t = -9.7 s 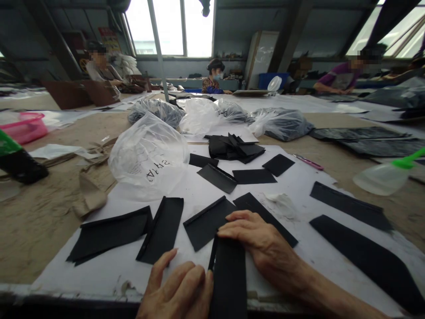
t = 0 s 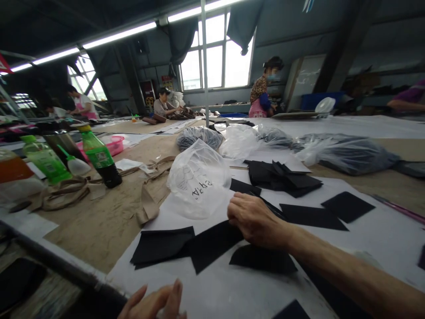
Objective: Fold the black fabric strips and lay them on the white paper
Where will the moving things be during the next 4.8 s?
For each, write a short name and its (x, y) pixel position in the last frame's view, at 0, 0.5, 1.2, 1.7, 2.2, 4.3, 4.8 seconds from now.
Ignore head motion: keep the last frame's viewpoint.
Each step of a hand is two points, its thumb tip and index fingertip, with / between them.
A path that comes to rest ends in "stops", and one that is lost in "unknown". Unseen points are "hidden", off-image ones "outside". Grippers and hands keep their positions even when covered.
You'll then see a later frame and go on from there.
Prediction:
black fabric strip: (214, 245) (205, 256) (181, 253) (205, 270) (232, 289) outside (220, 318)
right hand: (232, 217)/(233, 224) (257, 302)/(238, 292) (228, 212)/(214, 206) (215, 198)/(211, 197) (208, 217)/(204, 211) (233, 302)/(217, 282) (239, 270)/(232, 270)

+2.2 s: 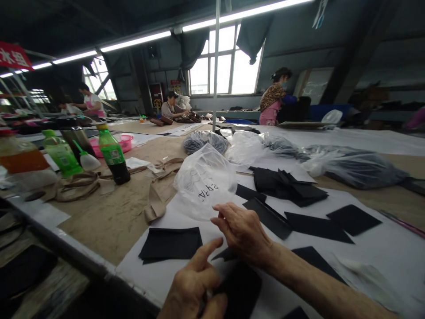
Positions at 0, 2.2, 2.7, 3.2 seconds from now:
black fabric strip: (239, 288) outside (225, 316) (227, 314)
left hand: (215, 294)/(226, 303) (228, 318)/outside (197, 308)/(216, 291) (204, 307)/(221, 292)
right hand: (216, 218)/(212, 212) (241, 299)/(226, 279) (244, 272)/(237, 271) (253, 298)/(240, 306)

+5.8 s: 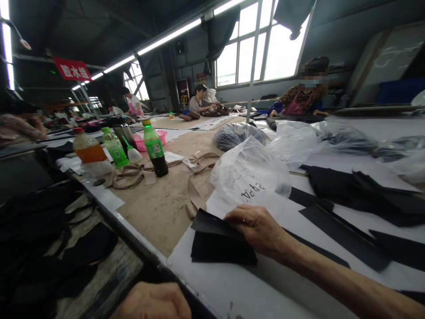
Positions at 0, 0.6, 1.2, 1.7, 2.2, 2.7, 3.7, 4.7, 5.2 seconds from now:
black fabric strip: hidden (203, 304) (204, 298) (205, 282) (218, 254) (217, 252) (220, 249) hidden hidden
stack of folded black fabric strips: (221, 241) (215, 248) (215, 248) (218, 246) (222, 234) (220, 246) (221, 249) (226, 298) hidden
right hand: (235, 221)/(224, 225) (229, 242)/(225, 246) (231, 251)/(228, 258) (252, 255)/(235, 259) (246, 241)/(236, 248) (240, 240)/(236, 243) (240, 239)/(236, 232) (245, 261)/(239, 260) outside

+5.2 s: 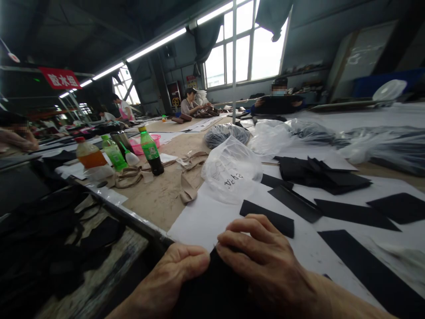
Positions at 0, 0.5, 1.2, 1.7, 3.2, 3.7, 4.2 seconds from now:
stack of folded black fabric strips: (212, 288) (221, 307) (223, 300) (228, 295) hidden hidden (219, 224)
left hand: (212, 255)/(208, 275) (223, 275)/(211, 297) (224, 274)/(217, 297) (223, 271)/(212, 296) unknown
right hand: (232, 259)/(218, 253) (255, 285)/(246, 300) (259, 291)/(241, 291) (243, 264)/(242, 282) unknown

